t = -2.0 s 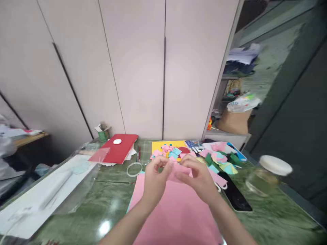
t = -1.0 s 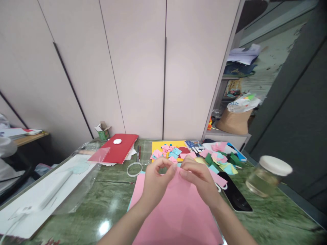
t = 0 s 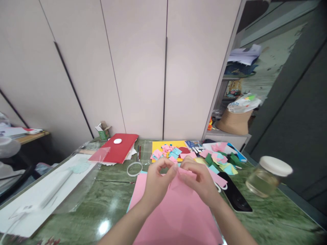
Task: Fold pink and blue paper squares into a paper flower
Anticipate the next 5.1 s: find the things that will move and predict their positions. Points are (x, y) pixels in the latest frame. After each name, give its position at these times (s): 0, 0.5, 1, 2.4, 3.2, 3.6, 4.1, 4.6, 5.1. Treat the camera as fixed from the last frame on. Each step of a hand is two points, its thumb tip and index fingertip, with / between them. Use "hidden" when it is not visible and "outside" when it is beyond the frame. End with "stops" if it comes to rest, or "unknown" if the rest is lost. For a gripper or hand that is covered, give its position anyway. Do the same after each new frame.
folded pink paper square: (180, 176) (179, 175) (179, 169) (177, 159) (175, 159) (172, 159) (181, 164) (186, 161) (187, 161)
left hand: (176, 166)/(174, 173) (174, 165)/(172, 173) (170, 160)/(169, 167) (174, 164)/(172, 172) (173, 165)/(172, 172) (178, 167)/(177, 167) (182, 173)/(182, 172) (181, 170)/(175, 164) (178, 166)/(170, 160)
right hand: (179, 172)/(188, 182) (177, 175)/(188, 183) (178, 174)/(179, 177) (189, 164)/(190, 164) (180, 175)/(180, 180) (187, 179)/(181, 183) (182, 168)/(183, 170) (185, 163)/(184, 165) (186, 164)/(185, 167)

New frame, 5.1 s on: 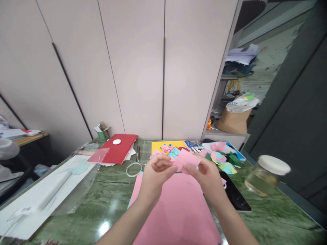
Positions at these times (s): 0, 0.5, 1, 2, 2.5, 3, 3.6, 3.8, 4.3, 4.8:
folded pink paper square: (186, 161) (187, 162) (187, 162) (181, 162) (181, 161) (181, 161) (179, 161) (178, 163) stops
left hand: (177, 166)/(169, 160) (178, 169)/(171, 165) (178, 167)/(171, 166) (176, 168)/(173, 165) (178, 168)/(174, 166) (178, 167)/(173, 163) (181, 168)/(176, 160) (179, 167)/(175, 164) (181, 171)/(178, 167) (181, 173)/(179, 164)
right hand: (185, 164)/(184, 167) (186, 164)/(186, 168) (181, 167)/(182, 172) (180, 169)/(186, 175) (181, 169)/(182, 173) (182, 168)/(181, 171) (181, 169)/(186, 176) (179, 170)/(190, 178) (181, 173)/(186, 180) (182, 171)/(193, 178)

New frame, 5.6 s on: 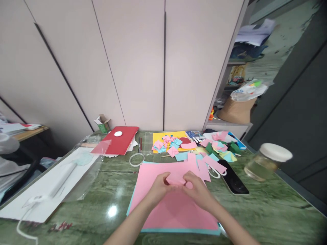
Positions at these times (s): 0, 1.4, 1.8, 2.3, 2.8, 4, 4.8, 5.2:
thin white tape roll: (136, 159) (136, 159) (139, 160) (153, 160) (173, 176) (172, 173) (168, 172) (169, 172)
left hand: (180, 187)/(175, 185) (153, 165)/(154, 162) (140, 164)/(139, 162) (152, 167)/(154, 165) (177, 190)/(179, 183) (176, 188)/(179, 181) (173, 185)/(175, 176) (174, 185)/(176, 177)
right hand: (181, 185)/(188, 189) (182, 184)/(184, 189) (188, 178)/(187, 169) (186, 179)/(183, 170) (183, 185)/(179, 173) (181, 187)/(181, 185) (182, 187)/(178, 178) (182, 185)/(179, 176)

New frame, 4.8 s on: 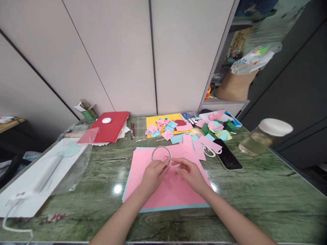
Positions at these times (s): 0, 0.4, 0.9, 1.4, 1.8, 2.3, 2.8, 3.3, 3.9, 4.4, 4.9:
folded pink paper square: (167, 159) (167, 159) (167, 159) (167, 159) (167, 159) (167, 159) (167, 159) (160, 155) (170, 156) (167, 160) (169, 161)
thin white tape roll: (161, 157) (162, 157) (161, 156) (161, 157) (162, 159) (164, 161) (136, 150) stops
left hand: (168, 168)/(170, 159) (169, 168)/(170, 160) (167, 167)/(170, 159) (167, 167)/(169, 159) (169, 169)/(171, 162) (172, 172)/(175, 166) (139, 153)/(143, 146) (157, 157)/(155, 149) (165, 159)/(167, 157) (171, 166)/(170, 165) (172, 168)/(171, 165)
right hand: (177, 169)/(172, 161) (177, 168)/(173, 159) (176, 170)/(171, 160) (179, 165)/(175, 161) (178, 167)/(172, 166) (178, 166)/(178, 167) (175, 161)/(171, 151) (169, 153)/(162, 144) (176, 166)/(172, 165) (178, 161)/(186, 142) (173, 165)/(176, 148)

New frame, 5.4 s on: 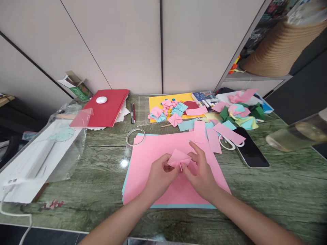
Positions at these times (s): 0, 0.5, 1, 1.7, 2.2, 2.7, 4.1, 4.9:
folded pink paper square: (179, 160) (179, 159) (179, 163) (172, 155) stops
left hand: (182, 166)/(180, 164) (183, 168)/(179, 166) (183, 168)/(179, 162) (176, 161)/(175, 157) (177, 161)/(176, 159) (174, 162)/(173, 165) (173, 160)/(176, 161) (174, 163)/(176, 163)
right hand: (184, 164)/(189, 144) (181, 161)/(189, 143) (184, 156)/(188, 139) (182, 163)/(187, 145) (188, 158)/(192, 141) (187, 166)/(178, 163) (187, 167)/(177, 164) (187, 169)/(177, 164)

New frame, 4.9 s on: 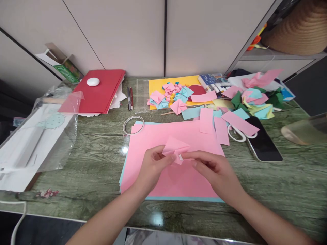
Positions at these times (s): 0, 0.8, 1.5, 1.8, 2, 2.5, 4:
folded pink paper square: (176, 149) (174, 148) (174, 151) (176, 150) (177, 151) (172, 155) (177, 153)
left hand: (177, 156)/(179, 156) (180, 156)/(178, 153) (180, 159)/(179, 151) (182, 159)/(179, 153) (183, 161)/(180, 154) (181, 158)/(176, 151) (180, 158)/(176, 149)
right hand: (192, 163)/(180, 157) (195, 166)/(181, 157) (196, 155)/(192, 144) (182, 161)/(190, 168) (185, 159)/(191, 167) (183, 163)/(186, 169) (186, 158)/(193, 165)

